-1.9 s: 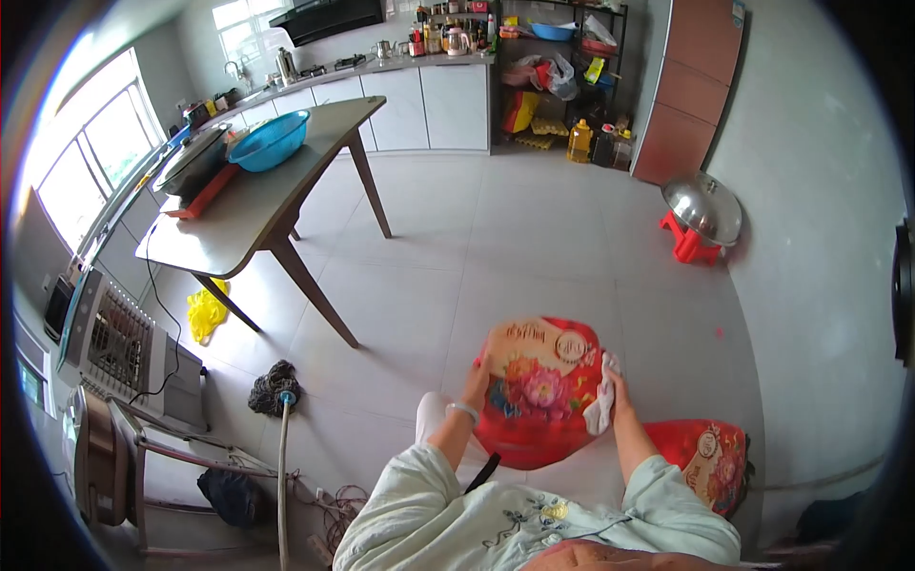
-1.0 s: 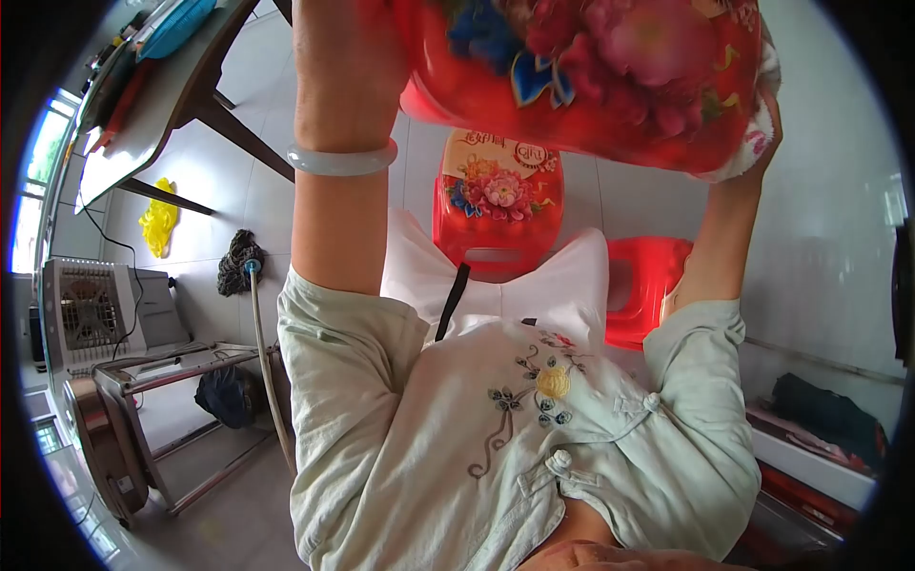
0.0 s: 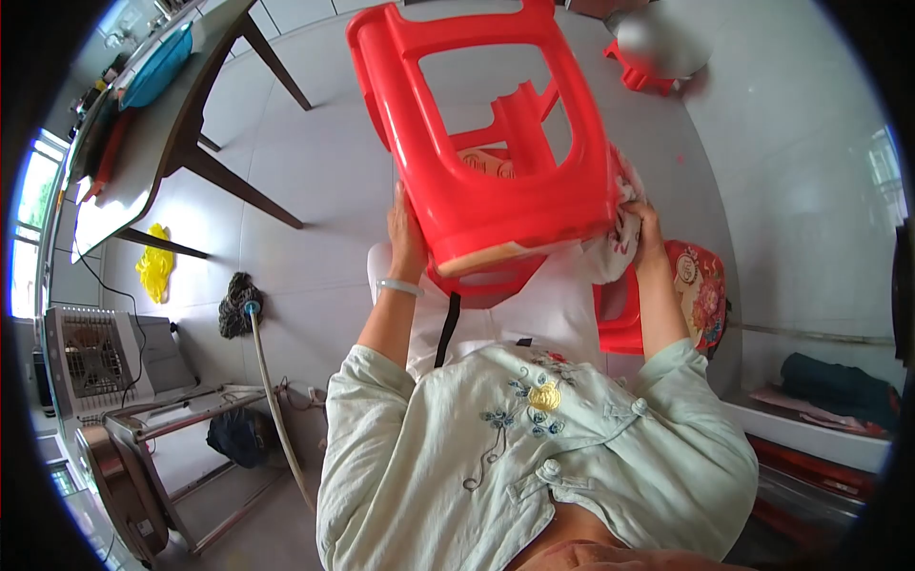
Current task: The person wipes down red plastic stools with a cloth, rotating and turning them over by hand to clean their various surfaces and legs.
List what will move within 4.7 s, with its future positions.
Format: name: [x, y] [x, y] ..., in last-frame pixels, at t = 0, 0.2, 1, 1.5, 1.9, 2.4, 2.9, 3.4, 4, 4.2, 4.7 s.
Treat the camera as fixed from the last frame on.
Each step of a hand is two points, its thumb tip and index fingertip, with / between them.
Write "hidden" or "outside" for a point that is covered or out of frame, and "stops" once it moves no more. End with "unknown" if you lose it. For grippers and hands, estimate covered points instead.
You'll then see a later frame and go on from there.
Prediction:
white and pink cloth: [618, 228] [644, 168] [469, 223] [474, 239] [477, 241] [475, 236] [478, 241] [477, 242] [469, 237] [471, 236] [477, 242]
right hand: [633, 197]/[624, 162] [645, 175]/[650, 145] [425, 287]/[405, 272] [441, 298]/[421, 280] [441, 297]/[420, 282] [441, 297]/[417, 282] [443, 304]/[423, 286] [436, 301]/[418, 282] [426, 306]/[411, 284] [429, 307]/[408, 285] [442, 299]/[419, 281]

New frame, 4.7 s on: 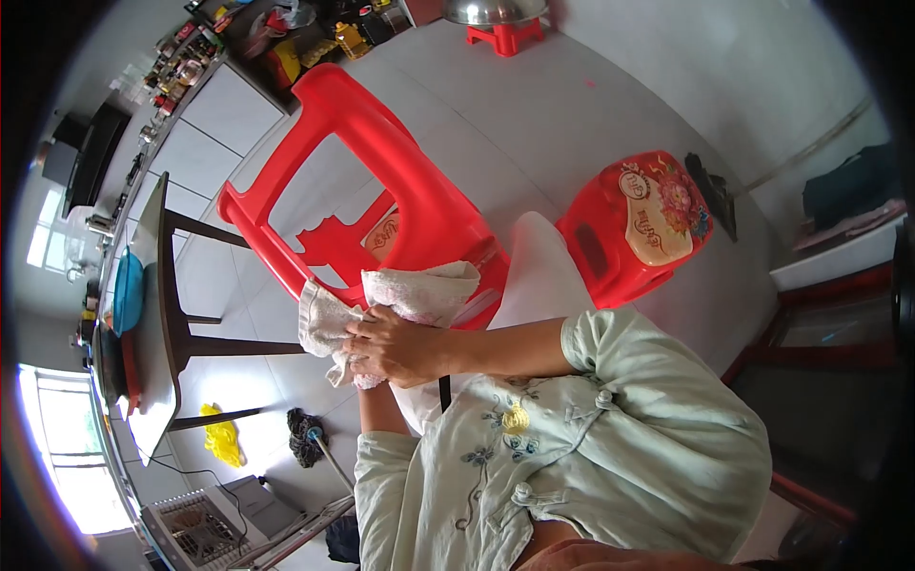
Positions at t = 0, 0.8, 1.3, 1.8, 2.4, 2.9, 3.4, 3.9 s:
red plastic stool with floral seat: hidden [353, 216] [372, 215] [360, 220] [361, 218] [356, 217] [356, 214] [347, 220]
white and pink cloth: [383, 311] [394, 210] [354, 130] [392, 185] [338, 119] [330, 92] [333, 103] [401, 172]
right hand: [382, 370]/[355, 367] [400, 222]/[365, 207] [356, 134]/[342, 119] [418, 194]/[387, 180] [338, 123]/[334, 102] [331, 91]/[320, 84] [355, 102]/[340, 105] [438, 171]/[403, 168]

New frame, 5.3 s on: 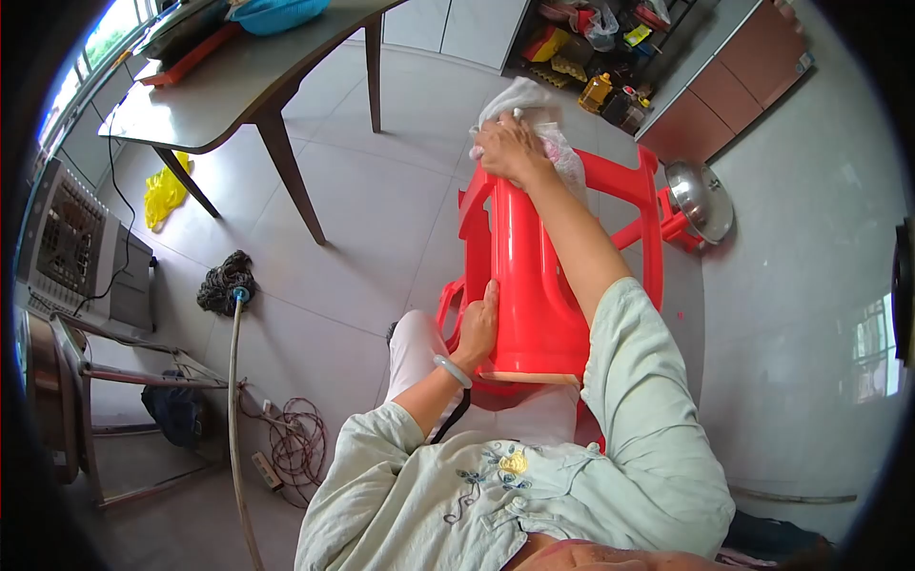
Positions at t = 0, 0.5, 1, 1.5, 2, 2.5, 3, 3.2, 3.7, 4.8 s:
red plastic stool with floral seat: [555, 264] [561, 247] [563, 262] [567, 264] [571, 262] [578, 268] [569, 265] [569, 262] [575, 265] [570, 258]
white and pink cloth: [529, 128] [518, 309] [506, 176] [564, 343] [600, 356] [657, 256] [599, 182] [549, 154] [657, 186] [643, 329]
left hand: [489, 282]/[499, 321] [503, 315]/[498, 293] [476, 283]/[487, 310] [480, 289]/[502, 304] [470, 287]/[490, 288] [484, 285]/[503, 292] [485, 287]/[499, 294] [488, 291]/[498, 294] [488, 286]/[504, 293] [492, 284]/[504, 277]
right hand: [483, 151]/[480, 144] [499, 373]/[485, 355] [518, 211]/[520, 184] [581, 406]/[570, 388] [592, 404]/[586, 380] [669, 282]/[678, 260] [540, 164]/[535, 152] [507, 171]/[500, 161] [673, 168]/[674, 155] [640, 357]/[644, 338]

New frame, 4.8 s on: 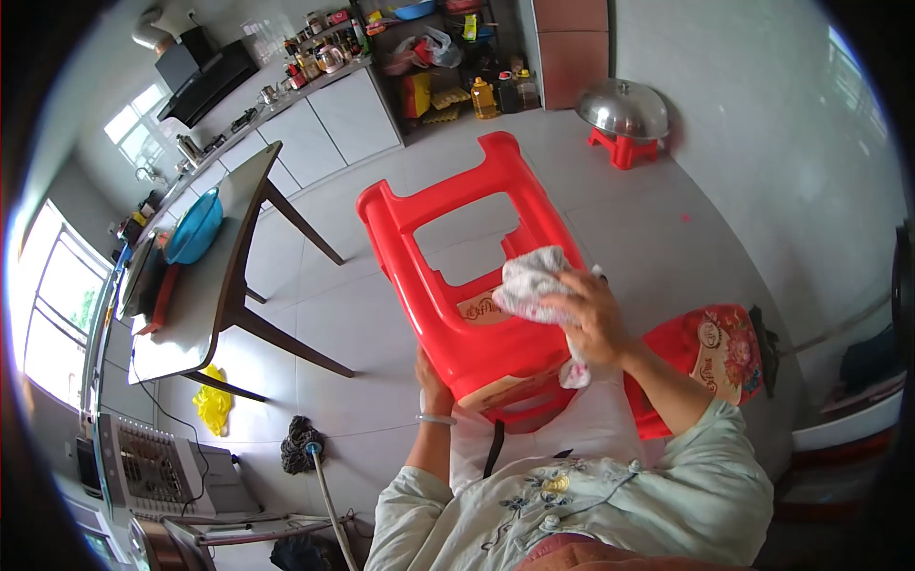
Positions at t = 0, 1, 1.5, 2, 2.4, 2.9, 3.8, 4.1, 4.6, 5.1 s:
red plastic stool with floral seat: [475, 278] [479, 275] [474, 268] [476, 264] [475, 263] [473, 260] [474, 262] [475, 261] [485, 269] [461, 234]
white and pink cloth: [543, 297] [536, 240] [531, 242] [537, 240] [540, 245] [556, 290] [536, 195] [562, 223] [611, 329] [582, 261]
left hand: [421, 343]/[435, 329] [457, 313]/[434, 297] [531, 336]/[512, 313] [534, 337]/[515, 317] [535, 337]/[515, 319] [533, 336]/[514, 320] [527, 337]/[506, 325] [528, 336]/[507, 326] [524, 336]/[504, 329] [441, 317]/[438, 348]
right hand: [565, 321]/[546, 305] [528, 229]/[515, 213] [530, 231]/[515, 215] [535, 235]/[521, 216] [540, 245]/[527, 228] [572, 311]/[555, 294] [526, 175]/[528, 154] [558, 213]/[558, 196] [599, 282]/[584, 259] [571, 225]/[559, 197]

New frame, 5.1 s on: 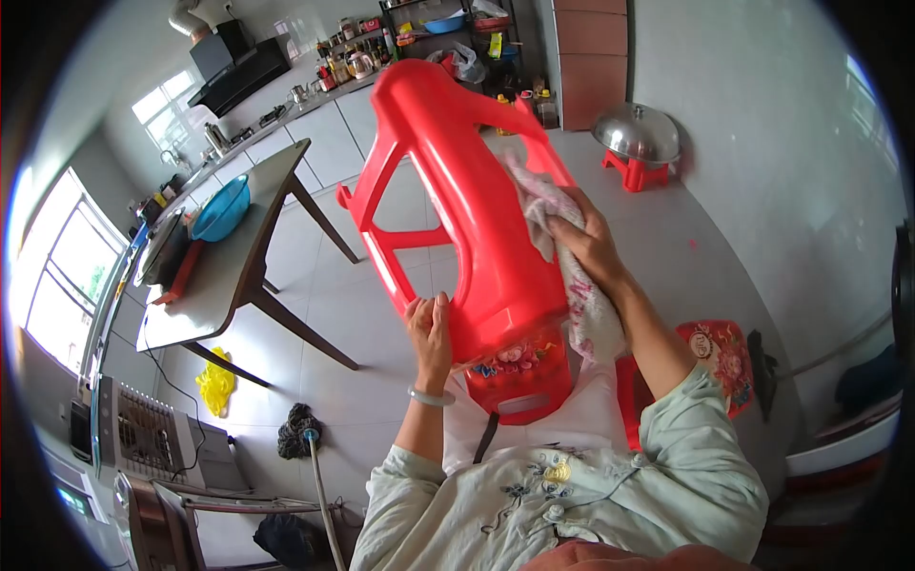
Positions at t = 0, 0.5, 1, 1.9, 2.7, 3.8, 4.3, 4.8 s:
red plastic stool with floral seat: [465, 221] [500, 266] [481, 267] [481, 267] [480, 267] [491, 265] stops
white and pink cloth: [565, 250] [497, 327] [463, 285] [422, 243] [435, 219] [524, 178] [567, 248] [503, 303]
left hand: [442, 293]/[438, 322] [444, 333]/[470, 330] [435, 317]/[463, 323] [439, 320]/[464, 329] [432, 320]/[458, 317] [471, 324]/[454, 311] [452, 315]/[452, 302] [453, 321]/[456, 310]
right hand: [555, 217]/[548, 195] [481, 310]/[478, 282] [455, 275]/[439, 245] [390, 252]/[386, 243] [433, 216]/[420, 209] [514, 180]/[511, 164] [568, 274]/[567, 250] [465, 336]/[450, 321]

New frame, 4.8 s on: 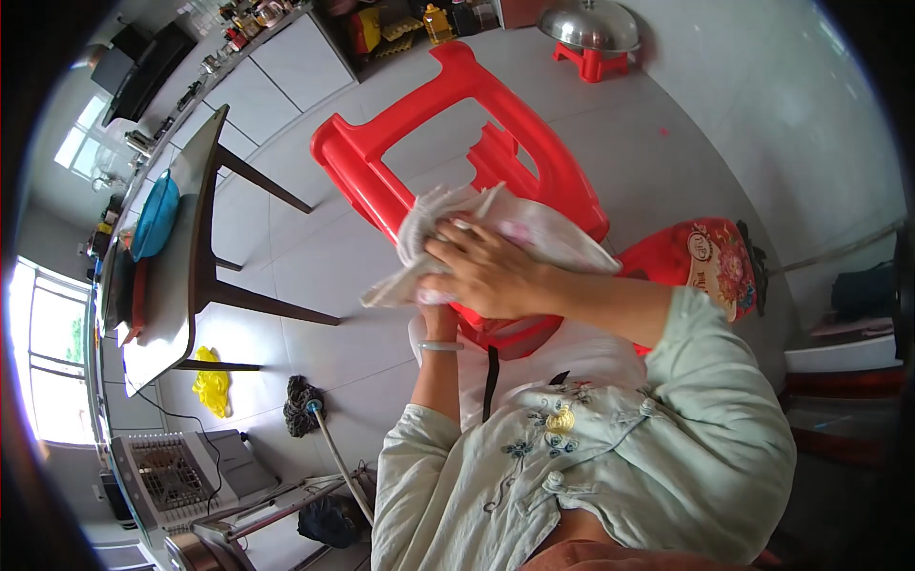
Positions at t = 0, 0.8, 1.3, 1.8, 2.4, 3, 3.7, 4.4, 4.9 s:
white and pink cloth: [486, 240] [541, 169] [594, 182] [595, 239] [596, 247] [482, 67] [497, 64] [490, 68] [487, 67]
left hand: [428, 265]/[428, 249] [408, 257]/[425, 240] [407, 265]/[420, 246] [365, 243]/[367, 240] [552, 156]/[547, 134] stops
right hand: [449, 289]/[426, 275] [571, 191]/[562, 170] [592, 185]/[588, 165] [596, 216]/[600, 192] [600, 216]/[599, 198] [478, 79]/[478, 62] [496, 70]/[501, 59] [476, 75]/[489, 64] [476, 76]/[486, 64]

